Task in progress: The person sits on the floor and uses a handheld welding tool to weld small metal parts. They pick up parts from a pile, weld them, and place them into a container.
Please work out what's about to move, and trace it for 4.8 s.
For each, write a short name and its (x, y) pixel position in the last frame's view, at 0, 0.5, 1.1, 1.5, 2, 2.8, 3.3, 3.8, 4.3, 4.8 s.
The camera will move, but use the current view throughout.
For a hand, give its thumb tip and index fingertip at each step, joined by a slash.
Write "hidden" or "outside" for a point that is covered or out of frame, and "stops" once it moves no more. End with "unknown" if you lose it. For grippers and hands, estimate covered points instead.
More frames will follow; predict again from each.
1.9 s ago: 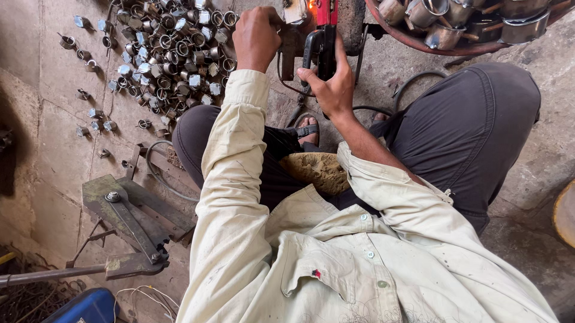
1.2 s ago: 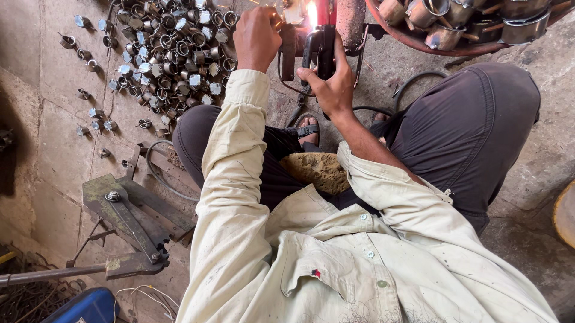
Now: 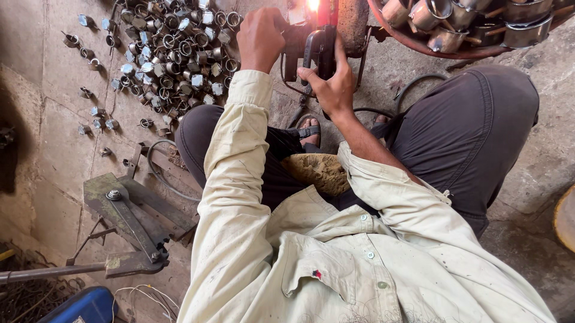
red and black electrode holder: (325, 38) (342, 34) (348, 38) (349, 44) (387, 23) outside outside (441, 17) (342, 41) (347, 41)
small metal cap with stem: hidden hidden hidden hidden hidden hidden hidden (300, 15) (312, 16) (315, 11)
left hand: (276, 27)/(281, 27) (276, 27)/(281, 26) (281, 27)/(277, 16) (287, 31)/(283, 18) (202, 19)/outside outside outside (286, 17)/(280, 16) (297, 30)/(296, 22) (290, 24)/(292, 16)
right hand: (303, 71)/(335, 27) (322, 59)/(351, 18) (332, 56)/(348, 33) (333, 58)/(350, 36) (365, 40)/(389, 11) outside outside (429, 36)/(432, 15) (324, 61)/(339, 36) (323, 65)/(353, 35)

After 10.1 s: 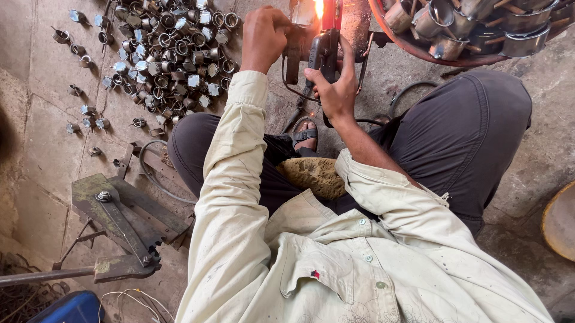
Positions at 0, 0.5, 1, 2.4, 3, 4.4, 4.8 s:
red and black electrode holder: (329, 43) (330, 43) (329, 43) (336, 43) (343, 41) (359, 36) (359, 34)
left hand: (280, 27)/(285, 25) (281, 28)/(284, 25) (281, 28)/(284, 24) (281, 27)/(284, 25) (282, 25)/(283, 20) outside outside
right hand: (309, 71)/(341, 32) (312, 70)/(342, 36) (309, 71)/(337, 35) (321, 68)/(347, 35) (332, 65)/(343, 37) (336, 54)/(353, 36) (338, 59)/(351, 26)

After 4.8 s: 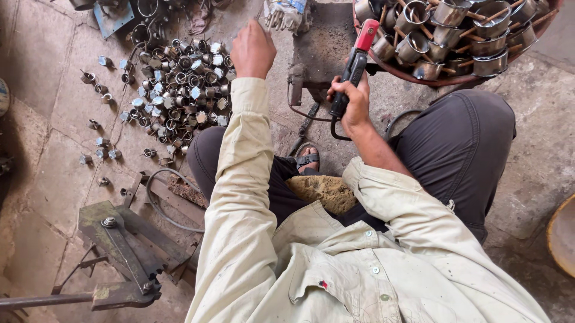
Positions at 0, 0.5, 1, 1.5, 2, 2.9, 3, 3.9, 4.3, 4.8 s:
red and black electrode holder: (355, 66) (354, 68) (352, 69) (372, 54) (362, 52) (357, 51) (359, 53) (335, 88) stops
long thin welding rod: hidden (260, 93) (210, 213) (351, 159) (314, 54) (194, 91) (200, 88) (224, 89) (218, 96) (213, 102)
left hand: (267, 31)/(256, 31) (257, 161)/(242, 162) (180, 219)/(174, 213) (357, 180)/(365, 163) (322, 96)/(318, 73) (189, 88)/(186, 82) (199, 84)/(194, 82) (234, 83)/(225, 82) (235, 85)/(228, 85) (242, 87)/(235, 87)
right hand: (337, 85)/(348, 59) (338, 86)/(346, 63) (338, 88)/(342, 65) (349, 75)/(357, 58) (346, 69)/(362, 58) (340, 71)/(353, 56) (340, 72)/(344, 61) (341, 113)/(317, 100) (340, 114)/(318, 101) (334, 116)/(320, 104)

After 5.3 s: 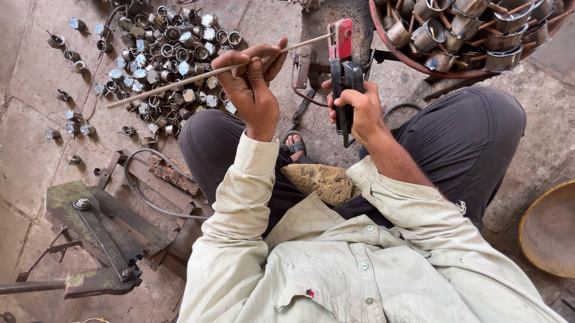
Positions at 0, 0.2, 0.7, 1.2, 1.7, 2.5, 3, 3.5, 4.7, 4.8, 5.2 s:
red and black electrode holder: (342, 74) (351, 70) (354, 68) (434, 67) outside (552, 171) (552, 173) (559, 175) (570, 191) (566, 187) (556, 185)
long thin welding rod: (220, 71) (243, 37) (250, 44) (430, 81) outside (563, 99) (563, 100) (572, 102) outside outside (574, 113)
left hand: (253, 58)/(248, 55) (266, 51)/(271, 54) (250, 41)/(241, 30) (265, 35)/(247, 11) (303, 34)/(298, 6) (334, 29)/(341, 2) (350, 42)/(363, 17) (359, 45)/(378, 19) (388, 49)/(414, 24) (390, 49)/(418, 25) (392, 51)/(420, 28)
right hand: (342, 101)/(326, 87) (339, 94)/(333, 73) (340, 94)/(341, 70) (415, 84)/(421, 53) (562, 183)/outside (493, 167)/outside (495, 168)/outside (500, 169)/outside (515, 181)/outside (511, 177)/outside (501, 175)/outside

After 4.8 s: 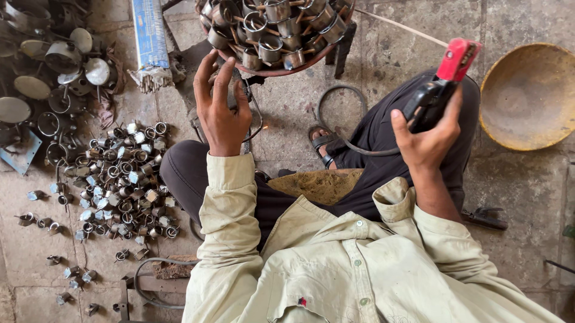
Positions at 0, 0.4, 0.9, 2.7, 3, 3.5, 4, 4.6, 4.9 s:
red and black electrode holder: (439, 91) (433, 93) (437, 95) (409, 113) (371, 112) (340, 112) (315, 120) (325, 122) (325, 122)
long thin welding rod: (402, 27) (400, 34) (398, 35) (364, 30) (303, 41) (268, 63) (241, 82) (255, 88) (255, 90)
small metal cap with stem: hidden hidden hidden hidden (197, 94) (201, 110) (203, 101) stops
right hand: (395, 111)/(448, 81) (392, 112)/(447, 82) (393, 116)/(448, 85) (380, 140)/(415, 91) (346, 145)/(373, 95) (319, 150)/(335, 113) (300, 152)/(322, 103) (311, 155)/(335, 114) (311, 155)/(334, 115)

